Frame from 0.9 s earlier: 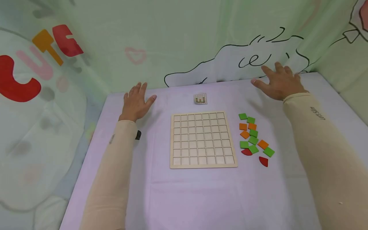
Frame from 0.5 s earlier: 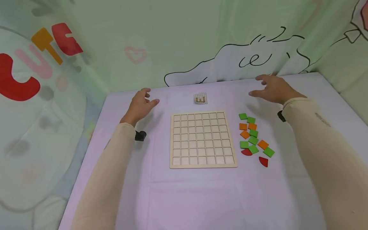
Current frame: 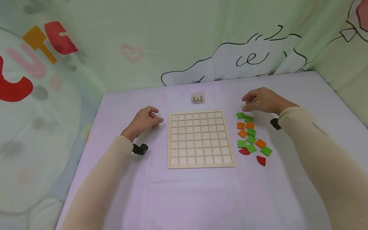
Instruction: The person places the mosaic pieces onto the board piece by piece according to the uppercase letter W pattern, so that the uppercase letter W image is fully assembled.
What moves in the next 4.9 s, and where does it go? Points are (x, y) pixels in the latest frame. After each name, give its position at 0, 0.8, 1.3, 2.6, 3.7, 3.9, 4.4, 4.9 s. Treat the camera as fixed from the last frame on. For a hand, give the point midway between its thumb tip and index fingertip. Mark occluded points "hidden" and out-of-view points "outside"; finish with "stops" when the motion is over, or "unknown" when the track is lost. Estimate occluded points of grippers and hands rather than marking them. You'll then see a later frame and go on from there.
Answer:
green square tile: (240, 116) (240, 116) (240, 115) (233, 115) (223, 116) (219, 119) (214, 125) (213, 127)
left hand: (169, 115) (178, 129) stops
right hand: (250, 105) (248, 115) (248, 117) (241, 114) (233, 113) (229, 115) (222, 121) (221, 122)

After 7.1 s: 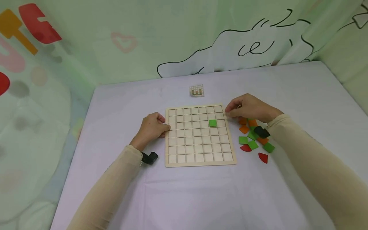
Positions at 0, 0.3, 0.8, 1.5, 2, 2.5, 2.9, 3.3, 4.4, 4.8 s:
orange square tile: (242, 121) (242, 121) (242, 121) (241, 121) (239, 122) (234, 121) (232, 123) (232, 124) (228, 124) (220, 129)
right hand: (235, 114) (243, 116) (247, 120) (247, 122) (246, 121) (242, 119) (242, 118) (241, 125) (238, 121) (230, 125)

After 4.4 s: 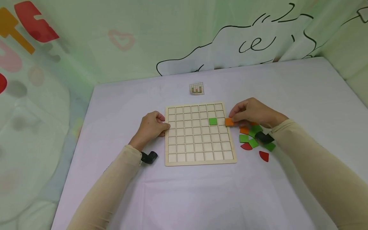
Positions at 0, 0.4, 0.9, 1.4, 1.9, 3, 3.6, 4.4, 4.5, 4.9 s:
orange square tile: (229, 122) (221, 127) (215, 129) stops
right hand: (239, 119) (230, 123) (226, 126) (225, 126) (224, 126) (254, 110) (262, 115) (261, 114) (260, 114) (257, 111)

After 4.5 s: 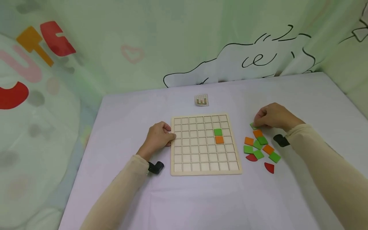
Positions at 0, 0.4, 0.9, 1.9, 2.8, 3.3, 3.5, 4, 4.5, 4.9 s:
green square tile: (254, 126) (253, 124) (239, 126) (226, 140) (222, 147) stops
right hand: (263, 124) (260, 121) (248, 123) (235, 138) (232, 144) stops

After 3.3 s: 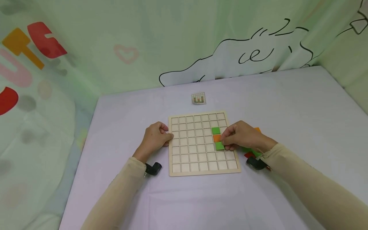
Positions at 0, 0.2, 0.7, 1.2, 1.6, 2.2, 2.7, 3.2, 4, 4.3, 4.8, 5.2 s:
red quarter-circle tile: (269, 166) (269, 166) (269, 166) (269, 166) (269, 166) (269, 166) (267, 165) (267, 167) (246, 158) (237, 156) (228, 154) (226, 155)
right hand: (229, 143) (230, 144) (230, 144) (229, 144) (229, 144) (253, 147) (278, 165) (276, 170) (256, 158) (247, 155) (240, 153) (238, 153)

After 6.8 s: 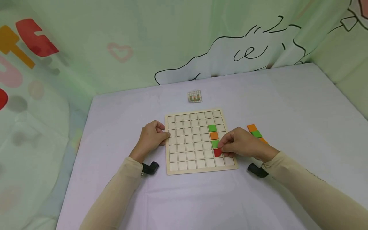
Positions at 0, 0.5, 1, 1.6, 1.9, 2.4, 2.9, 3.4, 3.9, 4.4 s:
right hand: (229, 150) (229, 150) (228, 150) (260, 130) (262, 133) (264, 134) (264, 136) (263, 135) (263, 137) (257, 134)

